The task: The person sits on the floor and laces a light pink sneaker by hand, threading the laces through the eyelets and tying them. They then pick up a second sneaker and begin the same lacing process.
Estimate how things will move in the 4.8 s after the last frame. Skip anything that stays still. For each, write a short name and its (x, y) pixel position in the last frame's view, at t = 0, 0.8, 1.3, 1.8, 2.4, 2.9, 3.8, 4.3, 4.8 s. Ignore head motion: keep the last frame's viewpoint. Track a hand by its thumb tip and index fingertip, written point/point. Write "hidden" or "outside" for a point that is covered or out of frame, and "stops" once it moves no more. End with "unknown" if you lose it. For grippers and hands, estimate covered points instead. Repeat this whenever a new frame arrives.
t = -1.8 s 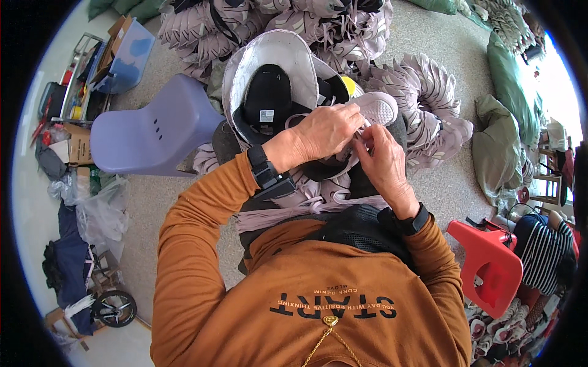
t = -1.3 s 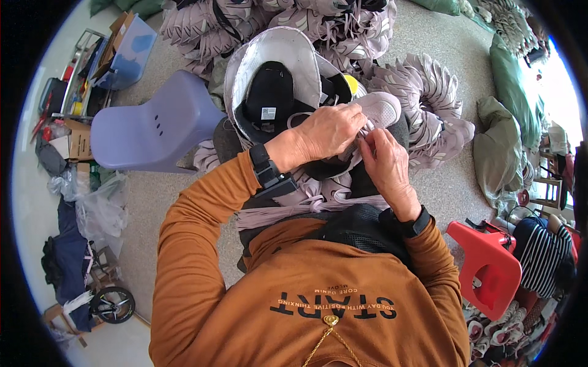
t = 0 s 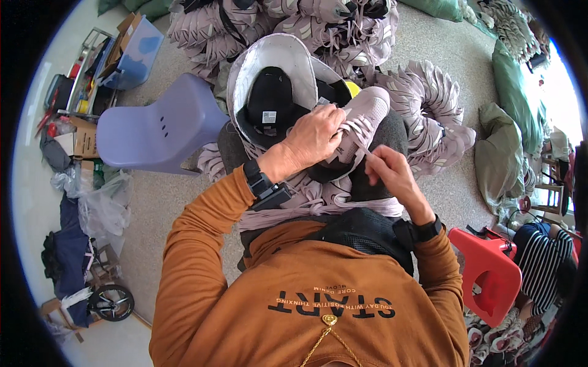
pink shoelace: (356, 137) (372, 148) (359, 138) (359, 127) (347, 126) (355, 128) (353, 129) (349, 141) (315, 147)
left hand: (341, 133)/(341, 120) (361, 165)/(359, 156) (360, 163)/(359, 153) (357, 156)/(361, 148) (356, 148)/(361, 144) (344, 157)/(346, 159) (346, 146)/(350, 149) (318, 140)/(319, 147) (191, 157)/(197, 168)
right hand: (371, 159)/(373, 170) (478, 190)/(476, 179) (372, 160)/(373, 163) (376, 156)/(376, 155) (356, 163)/(367, 150) (360, 160)/(370, 148) (362, 149)/(364, 146) (355, 154)/(365, 149) (365, 152)/(373, 145)

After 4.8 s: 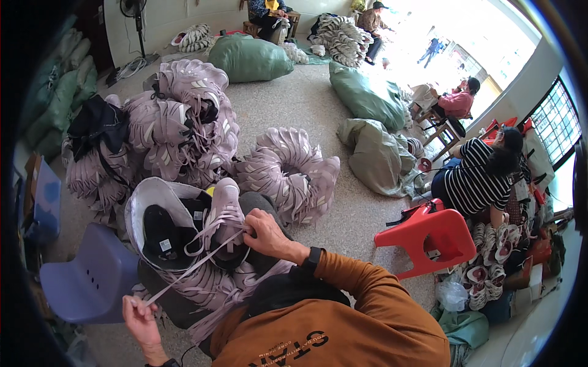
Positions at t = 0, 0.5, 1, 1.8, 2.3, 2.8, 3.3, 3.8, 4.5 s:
light pink sneaker: (225, 218) (223, 221) (224, 214) (224, 215) (225, 215) (219, 226) (211, 226) (217, 225) (221, 212)
pink shoelace: (210, 252) (218, 236) (227, 224) (228, 225) (226, 225) (213, 225) (220, 215) (232, 217) (230, 218)
left hand: (126, 297)/(135, 305) (178, 282)/(173, 274) (216, 245)/(216, 223) (218, 247)/(216, 224) (219, 234)/(215, 227) (195, 234)/(198, 219) (189, 234)/(190, 222) (191, 233)/(191, 229) (210, 218)/(208, 215)
right hand: (247, 236)/(249, 228) (244, 237)/(245, 223) (246, 243)/(244, 228) (249, 243)/(244, 228) (250, 238)/(247, 222) (248, 236)/(243, 217) (254, 193)/(246, 197) (289, 193)/(281, 196) (221, 228)/(217, 230)

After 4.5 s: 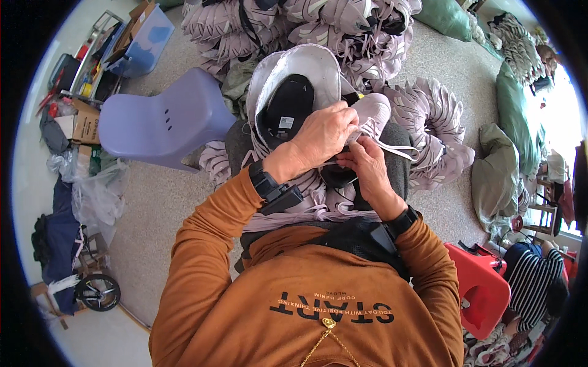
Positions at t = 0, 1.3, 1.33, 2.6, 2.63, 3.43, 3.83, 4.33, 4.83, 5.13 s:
light pink sneaker: (365, 127) (365, 123) (365, 122) (364, 136) (363, 137) (363, 139) (366, 129) (369, 143) (357, 135) (357, 133)
pink shoelace: (375, 139) (377, 141) (377, 140) (381, 159) (381, 160) (358, 155) (367, 142) (364, 148) (374, 149) (367, 148)
left hand: (354, 126)/(352, 121) (352, 145)/(355, 131) (350, 146)/(353, 132) (343, 143)/(343, 139) (344, 144)/(343, 140) (345, 147)/(348, 144) (357, 159)/(358, 154) (294, 100)/(304, 83) (362, 174)/(354, 169) (362, 171)/(356, 163)
right hand: (352, 141)/(345, 140) (352, 151)/(345, 141) (353, 151)/(345, 142) (431, 210)/(430, 218) (437, 221)/(436, 229) (371, 187)/(370, 186) (351, 209)/(350, 205) (408, 212)/(403, 215) (512, 181)/(501, 176) (417, 169)/(411, 164)

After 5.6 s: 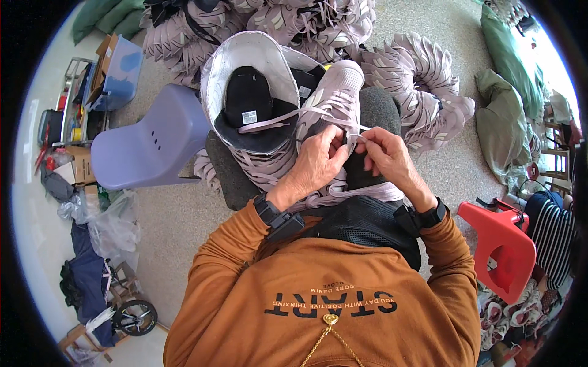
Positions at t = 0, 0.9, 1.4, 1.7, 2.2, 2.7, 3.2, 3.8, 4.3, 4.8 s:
light pink sneaker: (333, 106) (334, 107) (334, 106) (332, 112) (335, 104) (333, 112) (336, 106) (322, 114) (322, 115) (330, 111)
pink shoelace: (340, 119) (334, 115) (328, 110) (321, 127) (330, 113) (315, 136) (334, 117) (331, 105) (332, 107) (339, 110)
left hand: (348, 147)/(343, 138) (347, 148)/(345, 138) (348, 139)/(348, 136) (294, 137)/(290, 138) (324, 141)/(325, 148) (259, 136)/(267, 146) (312, 129)/(314, 113) (296, 114)/(305, 97) (264, 119)/(262, 114) (314, 108)/(313, 105)
right hand: (366, 142)/(362, 147) (360, 141)/(362, 138) (353, 152)/(363, 135) (355, 145)/(366, 132) (357, 147)/(360, 147) (356, 140)/(367, 140) (351, 146)/(363, 136) (355, 105)/(351, 101) (406, 103)/(395, 109) (406, 101)/(401, 95)

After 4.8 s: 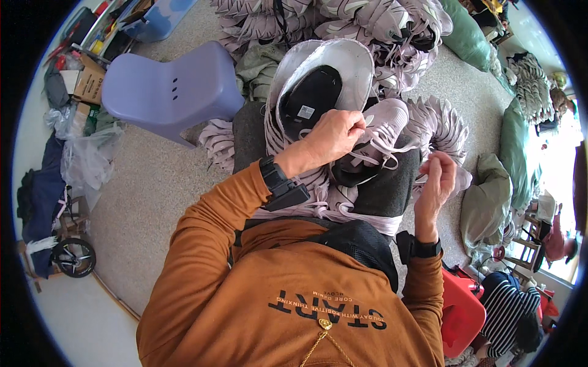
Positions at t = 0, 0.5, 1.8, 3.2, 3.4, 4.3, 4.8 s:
light pink sneaker: (372, 139) (378, 127) (376, 126) (377, 126) (377, 126) (377, 126) (374, 129)
left hand: (361, 131)/(360, 128) (356, 131)/(355, 129) (352, 135)/(350, 133) (357, 143)/(354, 139) (353, 134)/(352, 133) (361, 149)/(361, 141) (357, 145)/(351, 142)
right hand: (431, 158)/(429, 152) (356, 153)/(349, 146) (353, 144)/(344, 141) (354, 147)/(346, 142) (359, 152)/(353, 146) (365, 153)/(357, 147) (369, 160)/(364, 164)

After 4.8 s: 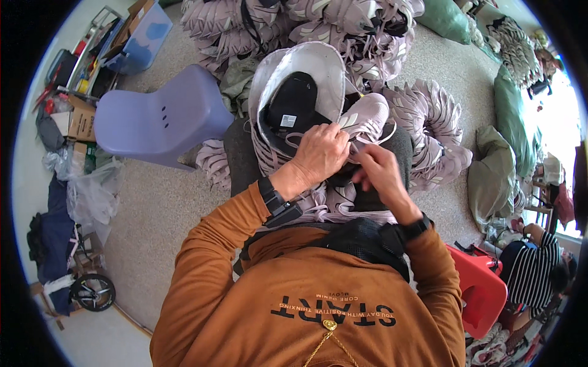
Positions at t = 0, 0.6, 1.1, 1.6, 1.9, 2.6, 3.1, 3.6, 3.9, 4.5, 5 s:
light pink sneaker: (362, 126) (363, 133) (365, 132) (364, 131) (362, 133) (362, 136) (372, 153) (374, 160) (374, 152) (332, 85) (299, 64)
pink shoelace: (366, 137) (371, 153) (373, 159) (369, 158) (367, 157) (361, 148) (352, 158) (352, 159) (360, 149) (278, 100) hidden
left hand: (348, 144)/(342, 143) (348, 144)/(343, 140) (355, 142)/(352, 139) (361, 136)/(359, 127) (355, 138)/(351, 132) (340, 138)/(338, 129) (342, 142)/(343, 133) (339, 134)/(346, 129) (331, 137)/(332, 124) (298, 165)/(308, 148) (348, 123)/(350, 115)
right hand: (363, 157)/(359, 162) (417, 190)/(418, 180) (381, 179)/(385, 177) (372, 178)/(375, 176) (373, 181)/(375, 179) (380, 173)/(384, 165) (382, 163)/(370, 148) (386, 171)/(376, 153) (396, 152)/(382, 141) (340, 68)/(325, 71) (336, 164)/(325, 154)

